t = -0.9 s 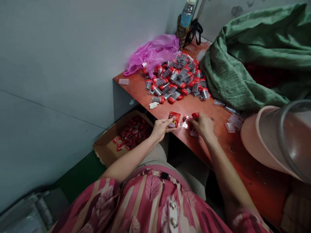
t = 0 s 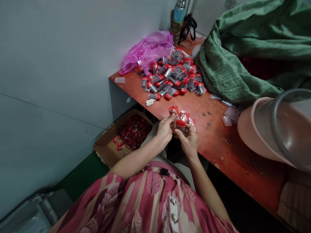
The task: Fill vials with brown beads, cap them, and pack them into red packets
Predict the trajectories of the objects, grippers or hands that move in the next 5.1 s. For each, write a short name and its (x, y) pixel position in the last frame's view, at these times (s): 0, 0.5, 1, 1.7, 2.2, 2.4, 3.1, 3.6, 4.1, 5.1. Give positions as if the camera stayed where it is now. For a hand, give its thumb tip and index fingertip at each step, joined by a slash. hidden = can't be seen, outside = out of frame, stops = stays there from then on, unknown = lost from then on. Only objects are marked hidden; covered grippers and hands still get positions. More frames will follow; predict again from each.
red printed packet: (173, 113) (181, 115) (181, 114) (180, 118) (179, 121) (173, 119) hidden hidden hidden hidden
red printed packet: (184, 116) (184, 116) (184, 116) (184, 116) (184, 116) (184, 116) (184, 116) (185, 115) (173, 119) (166, 113)
red-capped bead vial: (181, 126) (187, 125) (185, 123) (180, 125) (176, 126) (175, 127) hidden hidden hidden hidden
left hand: (176, 113)/(175, 118) (184, 121)/(183, 122) (183, 121)/(184, 121) (184, 126)/(184, 129) (181, 127)/(181, 129) (175, 122)/(176, 126) (160, 128)/(163, 127) (183, 119)/(185, 116) (174, 118)/(174, 121) (166, 112)/(166, 114)
right hand: (177, 130)/(181, 125) (182, 130)/(189, 125) (181, 129)/(189, 122) (181, 131)/(188, 121) (178, 132)/(185, 123) (179, 133)/(182, 127) (187, 129)/(188, 128) (197, 124)/(198, 122) (177, 111)/(176, 108) (172, 125)/(171, 123)

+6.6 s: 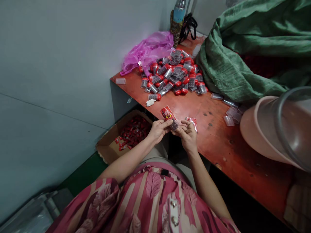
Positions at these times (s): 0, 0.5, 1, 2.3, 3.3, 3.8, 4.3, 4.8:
red printed packet: (192, 124) (192, 124) (192, 124) (172, 116) (162, 109) (176, 115) (178, 118) (176, 116)
left hand: (173, 121)/(172, 122) (169, 120)/(169, 122) (170, 125)/(171, 125) (173, 117)/(173, 120) (161, 106)/(162, 109) (174, 110)/(173, 114) (181, 118)/(182, 122) (180, 121)/(181, 122)
right hand: (177, 128)/(182, 123) (172, 131)/(177, 128) (173, 131)/(177, 128) (177, 114)/(177, 112) unknown

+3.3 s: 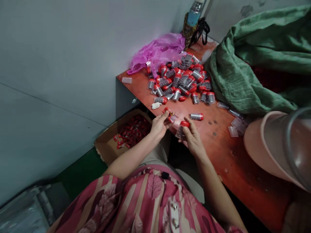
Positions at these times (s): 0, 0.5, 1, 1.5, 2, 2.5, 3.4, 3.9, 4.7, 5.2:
red printed packet: (170, 116) (186, 124) (188, 127) (185, 124) (180, 123) (177, 125) (171, 128) hidden hidden hidden
red-capped bead vial: hidden (187, 134) (187, 137) (184, 134) (182, 132) (179, 134) hidden hidden hidden hidden
left hand: (169, 112)/(169, 114) (183, 118)/(181, 121) (190, 127)/(189, 130) (188, 130)/(187, 130) (184, 128)/(184, 128) (181, 128)/(181, 129) (174, 136)/(175, 135) (139, 128)/(138, 124) (170, 68)/(169, 64) (152, 62)/(148, 61)

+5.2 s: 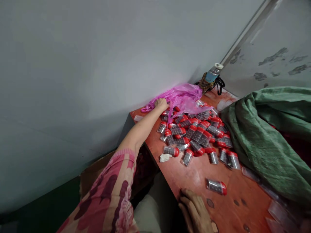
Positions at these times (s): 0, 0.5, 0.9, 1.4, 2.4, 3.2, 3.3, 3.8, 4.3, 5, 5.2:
red printed packet: hidden hidden hidden hidden (154, 97) (203, 204) (205, 212) (169, 190) (156, 174) (182, 200) (189, 221)
red printed packet: hidden hidden hidden hidden hidden hidden hidden (171, 134) (172, 137) outside outside
left hand: (168, 105)/(165, 103) (169, 106)/(165, 101) (170, 103)/(170, 103) (172, 103)/(172, 103) (156, 98)/(154, 98) (215, 214)/(215, 201) (216, 221)/(216, 208) (172, 189)/(173, 183) (157, 168)/(162, 166) (170, 180)/(189, 191) (180, 192)/(199, 217)
right hand: (184, 206)/(181, 198) (184, 204)/(180, 198) (183, 205)/(180, 199) (183, 204)/(180, 198) (183, 205)/(180, 199) (214, 202)/(205, 191) (214, 210)/(205, 198) (181, 149)/(177, 136) (175, 146)/(171, 138) outside outside

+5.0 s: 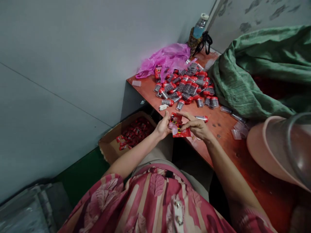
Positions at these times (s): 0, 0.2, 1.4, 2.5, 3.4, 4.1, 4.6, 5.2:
red printed packet: (175, 120) (180, 129) (203, 134) (205, 135) (207, 137) (197, 131) (188, 127) (182, 119)
red printed packet: (182, 131) (189, 137) (206, 140) (209, 137) stops
red-capped bead vial: (202, 119) (202, 119) (202, 119) (202, 119) (202, 119) (202, 119) (198, 112) (195, 132)
left hand: (167, 110)/(180, 117) (174, 115)/(187, 127) (199, 125)/(201, 123) (177, 118)/(175, 114) (208, 138)/(208, 135) (201, 134)/(197, 137) (192, 129)/(187, 132) (184, 119)/(183, 121)
right hand: (189, 128)/(180, 130) (186, 133)/(187, 137) (205, 133)/(203, 131) (220, 142)/(219, 139) (217, 137)/(217, 134) (206, 127)/(203, 126) (194, 113)/(202, 109) (198, 137)/(198, 134)

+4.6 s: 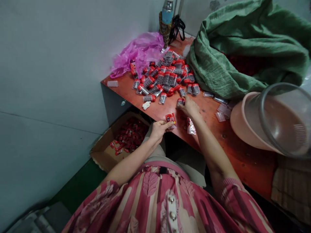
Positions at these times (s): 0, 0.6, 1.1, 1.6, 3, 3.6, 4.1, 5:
red printed packet: (171, 120) (164, 113) (169, 114) (174, 113) (175, 114) (174, 115) (175, 116) (167, 123)
red-capped bead vial: (181, 102) (178, 124) (180, 123) hidden (179, 124) (177, 127) hidden hidden
left hand: (174, 122)/(171, 125) (166, 112)/(166, 115) (171, 114)/(171, 116) (178, 116)/(177, 117) (182, 121)/(182, 124) (177, 121)/(177, 125) (178, 122)/(177, 127) (173, 128)/(173, 130)
right hand: (177, 104)/(184, 99) (181, 128)/(182, 125) (182, 129)/(184, 125) unknown

